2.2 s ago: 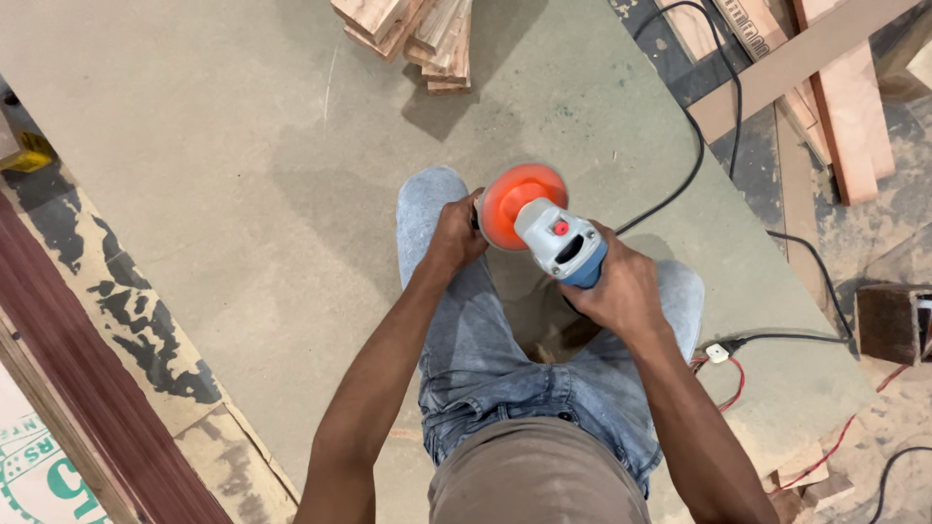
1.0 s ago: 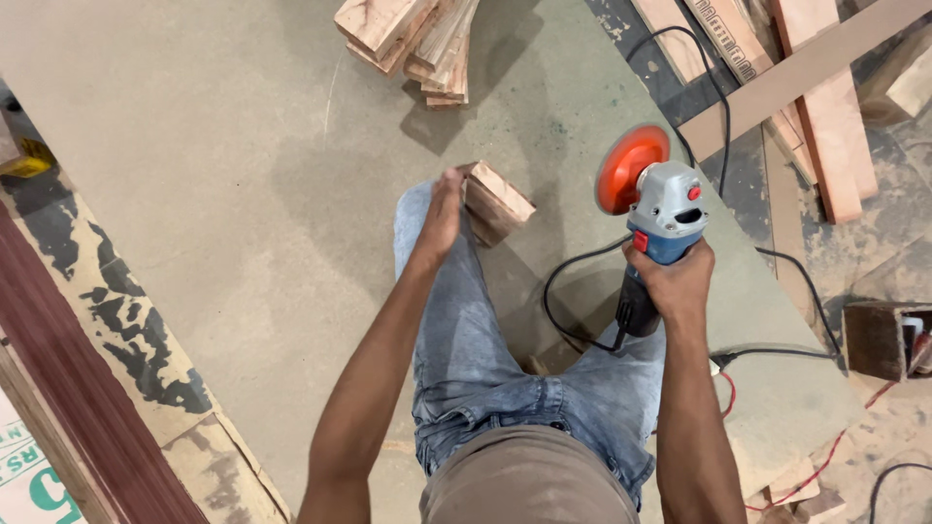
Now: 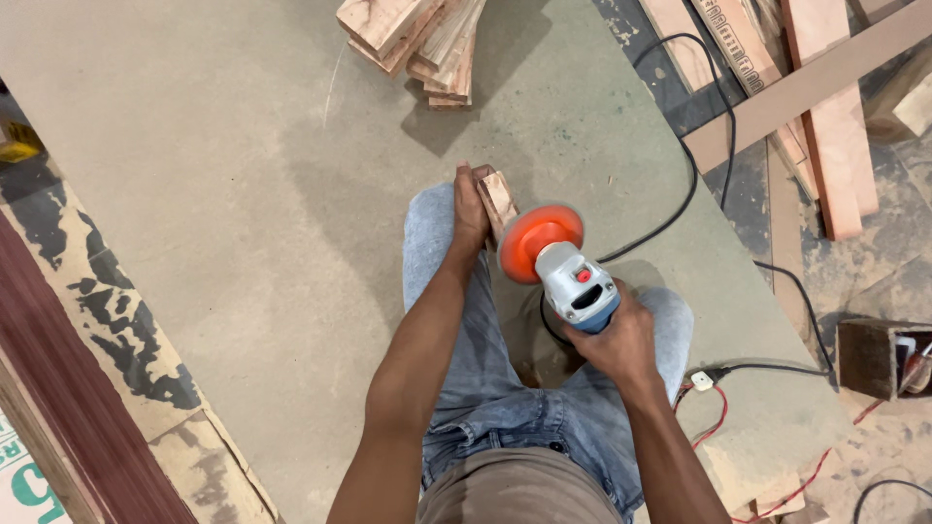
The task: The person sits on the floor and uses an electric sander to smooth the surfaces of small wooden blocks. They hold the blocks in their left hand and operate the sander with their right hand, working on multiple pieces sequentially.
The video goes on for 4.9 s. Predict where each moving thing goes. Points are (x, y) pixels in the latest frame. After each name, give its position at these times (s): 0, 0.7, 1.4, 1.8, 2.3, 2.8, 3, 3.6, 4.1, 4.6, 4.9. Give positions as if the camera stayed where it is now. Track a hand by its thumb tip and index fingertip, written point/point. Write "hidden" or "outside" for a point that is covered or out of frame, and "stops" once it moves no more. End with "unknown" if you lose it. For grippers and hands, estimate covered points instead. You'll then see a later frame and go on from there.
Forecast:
blue and silver electric sander with orange disc: (569, 278) (608, 261) (583, 268) (616, 258) (636, 246) (732, 246) (741, 260) (695, 260) (629, 278) (591, 282) (629, 275)
short light wooden block: (498, 202) (504, 204) (499, 206) (504, 207) (506, 206) (519, 200) (515, 204) (519, 192) (539, 196) (538, 187) (538, 197)
left hand: (459, 163)/(494, 182) (462, 157)/(497, 182) (462, 158)/(497, 187) (462, 157)/(497, 186) (463, 159)/(492, 188) (483, 176)/(489, 171) (536, 197)/(527, 154) (496, 146)/(529, 175) (512, 149)/(540, 160) stops
right hand: (563, 316)/(593, 277) (590, 304)/(623, 272) (578, 309)/(607, 273) (598, 299)/(626, 266) (614, 284)/(642, 260) (686, 274)/(710, 256) (693, 281)/(716, 265) (655, 291)/(680, 273) (608, 319)/(643, 294) (576, 319)/(615, 291) (606, 313)/(640, 287)

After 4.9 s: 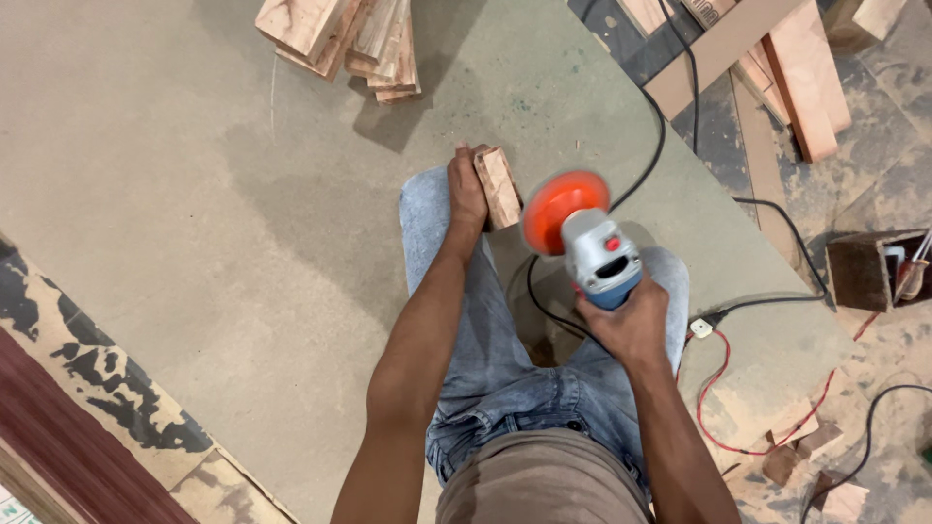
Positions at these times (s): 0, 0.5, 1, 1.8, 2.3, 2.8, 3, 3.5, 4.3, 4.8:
blue and silver electric sander with orange disc: (594, 249) (563, 259) (619, 237) (607, 246) (589, 250) (579, 254) (587, 252) (576, 252) (561, 191) (556, 198)
short light wooden block: (498, 186) (494, 177) (499, 188) (498, 188) (495, 190) (495, 189) (495, 189) (494, 186) (477, 182) (488, 180)
left hand: (461, 144)/(495, 155) (459, 144)/(495, 158) (460, 145)/(494, 158) (457, 145)/(491, 157) (456, 147)/(491, 159) (456, 146)/(491, 163) (456, 145)/(489, 160) (456, 145)/(491, 161) (439, 146)/(474, 165) (445, 141)/(482, 161)
right hand: (578, 292)/(608, 259) (559, 303)/(587, 268) (586, 285)/(611, 263) (583, 294)/(617, 258) (573, 297)/(606, 262) (568, 300)/(600, 263) (575, 299)/(603, 260) (570, 297)/(601, 253) (551, 226)/(574, 216) (543, 233)/(573, 215)

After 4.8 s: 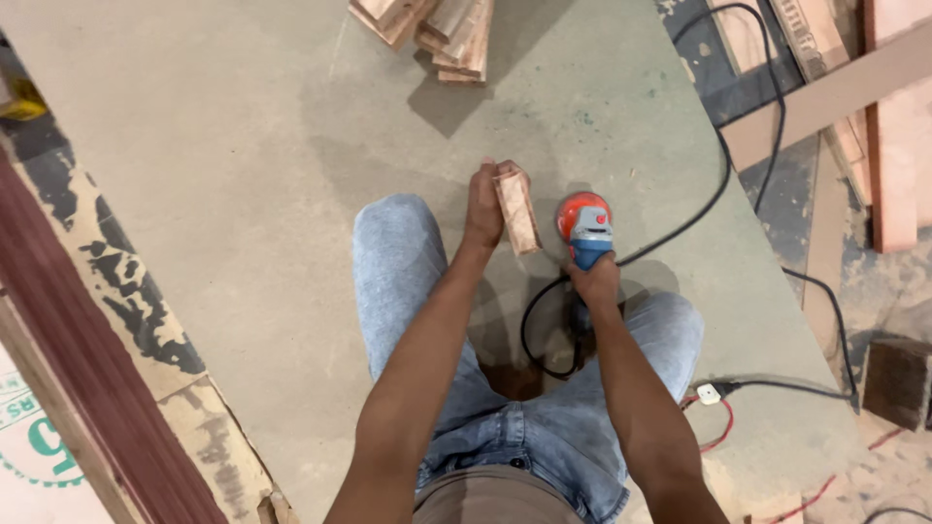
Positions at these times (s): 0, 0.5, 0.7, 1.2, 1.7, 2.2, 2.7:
blue and silver electric sander with orange disc: (588, 234) (607, 293) stops
short light wooden block: (517, 211) (539, 190) (545, 164) (506, 57) (458, 10) outside outside
left hand: (485, 156)/(518, 186) (475, 137)/(511, 135) (524, 174)/(508, 128) (506, 133)/(456, 68) (486, 49)/outside (554, 180)/(570, 169) (574, 305)/(569, 262)
right hand: (566, 263)/(603, 252) (544, 251)/(570, 234) (544, 228)/(549, 220) (510, 228)/(527, 186) (560, 221)/(576, 196) (584, 218)/(585, 194) (604, 287)/(562, 254)

